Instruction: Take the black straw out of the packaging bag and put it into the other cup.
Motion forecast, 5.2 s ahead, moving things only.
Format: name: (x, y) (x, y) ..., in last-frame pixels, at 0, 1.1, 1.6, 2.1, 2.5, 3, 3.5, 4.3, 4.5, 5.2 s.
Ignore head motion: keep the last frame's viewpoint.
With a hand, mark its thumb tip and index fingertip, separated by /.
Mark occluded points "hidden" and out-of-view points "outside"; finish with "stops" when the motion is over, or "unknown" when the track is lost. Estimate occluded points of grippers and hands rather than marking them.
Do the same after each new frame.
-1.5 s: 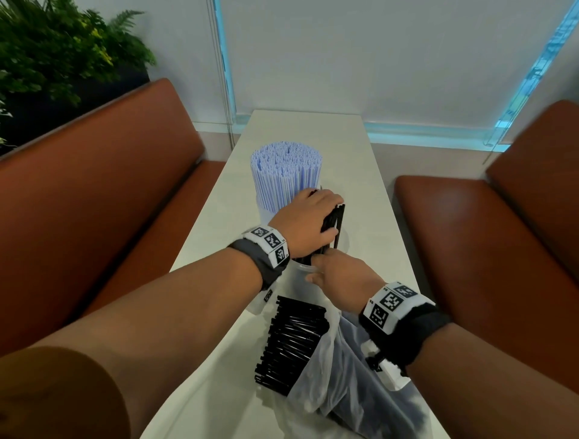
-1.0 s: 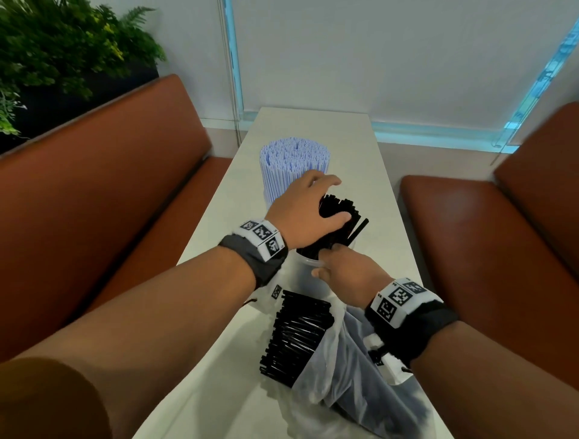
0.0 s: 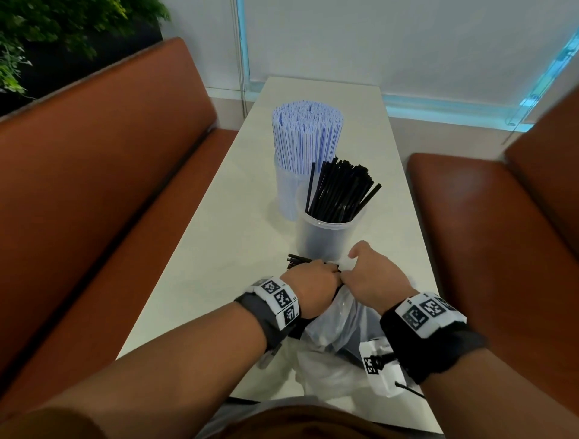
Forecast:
bundle of black straws: (312, 267) (303, 236) (301, 172) (309, 172) (305, 181) (295, 129) (322, 188) hidden hidden hidden
left hand: (327, 289)/(335, 285) (284, 245)/(293, 235) (315, 190)/(319, 173) (325, 159)/(317, 141) (323, 169)/(322, 159) (292, 85)/(280, 78) (327, 195)/(315, 180) (311, 179)/(311, 161) (318, 261)/(320, 254) (323, 286)/(336, 269)
right hand: (345, 270)/(352, 261) (363, 202)/(344, 204) (368, 196)/(336, 208) (354, 205)/(323, 208) (304, 235)/(312, 239) (322, 231)/(331, 211) (322, 228)/(331, 234) (334, 226)/(333, 222) (326, 265)/(353, 266) (347, 259)/(344, 246)

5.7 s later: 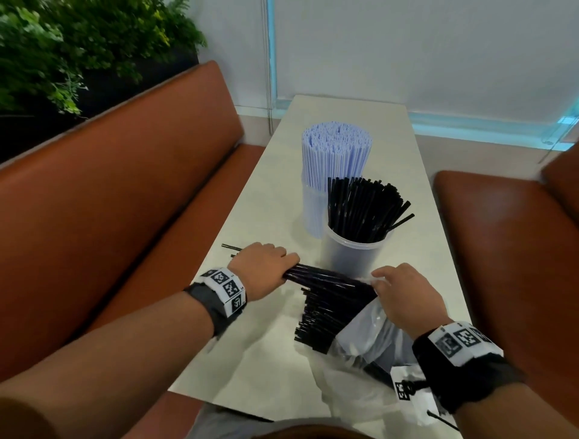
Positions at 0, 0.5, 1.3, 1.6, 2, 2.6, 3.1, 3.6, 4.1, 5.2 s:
bundle of black straws: (299, 273) (330, 265) (328, 175) (339, 192) (333, 197) (337, 172) (346, 207) hidden hidden hidden
left hand: (289, 273)/(292, 261) (326, 278)/(329, 262) (354, 166)/(347, 153) (365, 184)/(358, 176) (358, 201)/(355, 191) (345, 145)/(343, 145) (362, 211)/(339, 187) (368, 201)/(358, 157) (344, 301)/(343, 293) (282, 274)/(286, 267)
right hand: (378, 277)/(369, 275) (384, 229)/(375, 232) (403, 228)/(362, 238) (393, 225)/(349, 234) (330, 257)/(335, 257) (349, 251)/(358, 252) (350, 247)/(361, 254) (351, 247)/(361, 252) (358, 295)/(377, 294) (377, 272)/(367, 272)

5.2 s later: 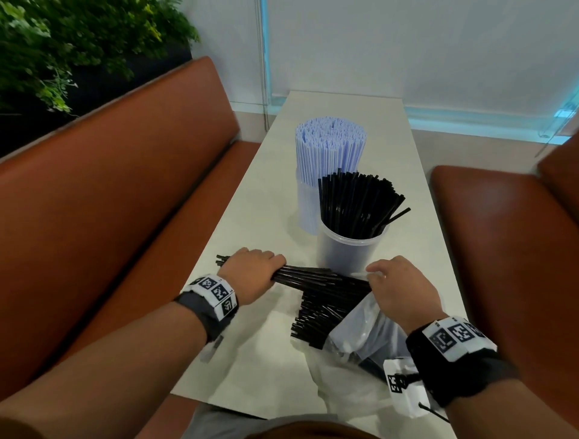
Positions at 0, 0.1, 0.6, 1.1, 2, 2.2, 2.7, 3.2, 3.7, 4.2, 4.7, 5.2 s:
bundle of black straws: (289, 275) (277, 268) (316, 268) (310, 186) (331, 197) (302, 149) (340, 197) hidden hidden hidden hidden hidden
bundle of black straws: hidden hidden hidden hidden hidden hidden hidden hidden hidden hidden (329, 284) (286, 276)
left hand: (278, 272)/(281, 265) (270, 269)/(272, 262) (340, 274)/(346, 251) (328, 170)/(320, 166) (341, 173)/(337, 165) (304, 122)/(296, 117) (351, 203)/(341, 199) (367, 206)/(359, 166) (339, 200)/(335, 184) (354, 309)/(356, 294) (347, 296)/(352, 282) (280, 277)/(283, 268)
right hand: (373, 269)/(363, 269) (369, 249)/(362, 262) (356, 228)/(342, 242) (395, 218)/(361, 228) (339, 246)/(353, 252) (348, 251)/(353, 229) (345, 245)/(354, 250) (346, 245)/(351, 245) (348, 244)/(352, 244) (362, 288)/(376, 288) (368, 275)/(365, 261) (367, 263)/(362, 272)

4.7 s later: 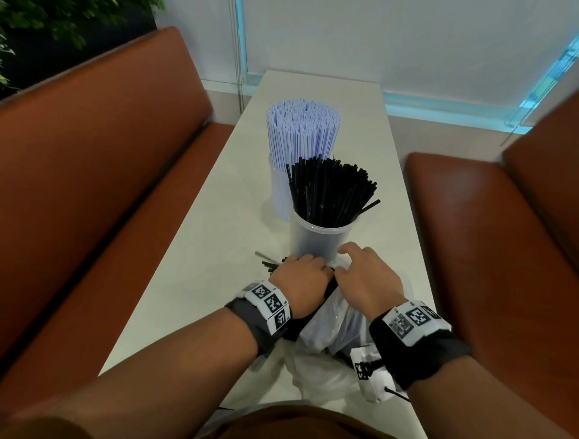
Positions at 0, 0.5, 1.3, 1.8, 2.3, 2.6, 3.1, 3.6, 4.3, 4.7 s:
bundle of black straws: (303, 273) (260, 266) (240, 239) (276, 251) (282, 243) (282, 179) (286, 196) (290, 203) (294, 201) (273, 133)
left hand: (321, 285)/(326, 271) (253, 268)/(256, 259) (231, 244)/(238, 235) (271, 254)/(276, 246) (310, 244)/(315, 227) (298, 153)/(286, 148) (300, 177)/(292, 173) (291, 153)/(289, 150) (297, 152)/(285, 136) (259, 65)/(252, 79)
right hand: (341, 264)/(339, 250) (340, 252)/(336, 261) (350, 225)/(328, 231) (358, 205)/(332, 207) (349, 208)/(323, 215) (355, 212)/(319, 223) (319, 225)/(298, 228) (295, 254)/(300, 251) (293, 251)/(302, 259) (325, 238)/(331, 221)

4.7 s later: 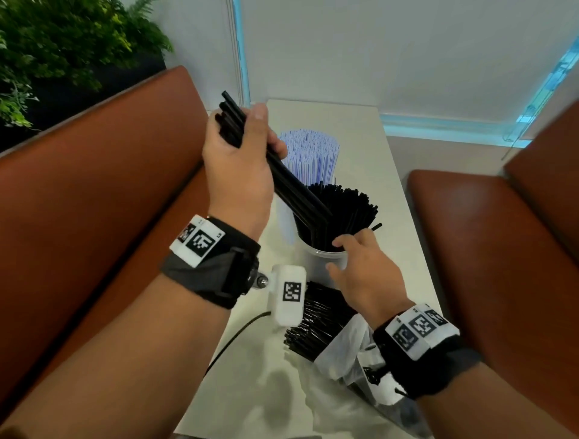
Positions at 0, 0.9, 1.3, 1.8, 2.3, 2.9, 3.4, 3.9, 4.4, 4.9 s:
left hand: (260, 109)/(254, 121) (377, 233)/(333, 178) (359, 205)/(344, 192) (354, 212)/(346, 189) (393, 222)/(388, 196) (357, 212)/(364, 186) (358, 216)/(359, 182) (327, 310)/(327, 305) (331, 320)/(347, 306) (311, 305)/(315, 295)
right hand: (330, 263)/(335, 245) (331, 269)/(324, 253) (327, 265)/(326, 251) (323, 263)/(325, 247) (325, 265)/(324, 254) (323, 264)/(326, 253) (331, 265)/(327, 252) (344, 302)/(365, 296) (357, 288)/(357, 279) (360, 285)/(348, 275)

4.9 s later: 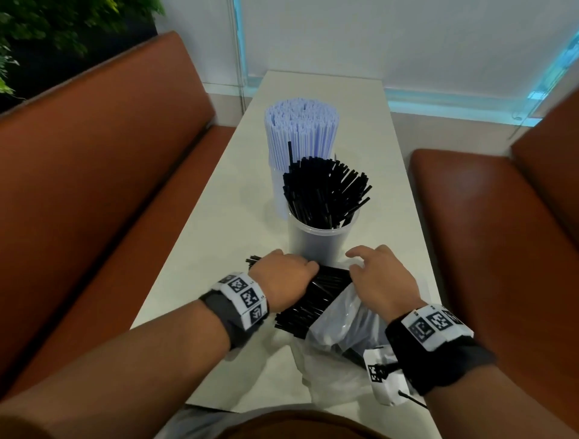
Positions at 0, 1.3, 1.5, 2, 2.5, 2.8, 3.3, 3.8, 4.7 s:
bundle of black straws: (308, 273) (290, 270) (291, 265) (310, 201) (298, 209) (289, 198) (284, 163) (308, 187) hidden
left hand: (306, 281)/(311, 271) (307, 277)/(312, 259) (321, 266)/(323, 251) (324, 184)/(318, 181) (313, 201)/(309, 191) (293, 158)/(291, 155) (270, 119)/(265, 117) (323, 181)/(314, 174) (333, 194)/(328, 162)
right hand: (357, 262)/(345, 252) (343, 236)/(323, 247) (355, 223)/(329, 235) (352, 228)/(316, 237) (299, 259)/(305, 258) (312, 270)/(314, 245) (328, 234)/(339, 238) (326, 234)/(340, 239) (331, 235)/(337, 231)

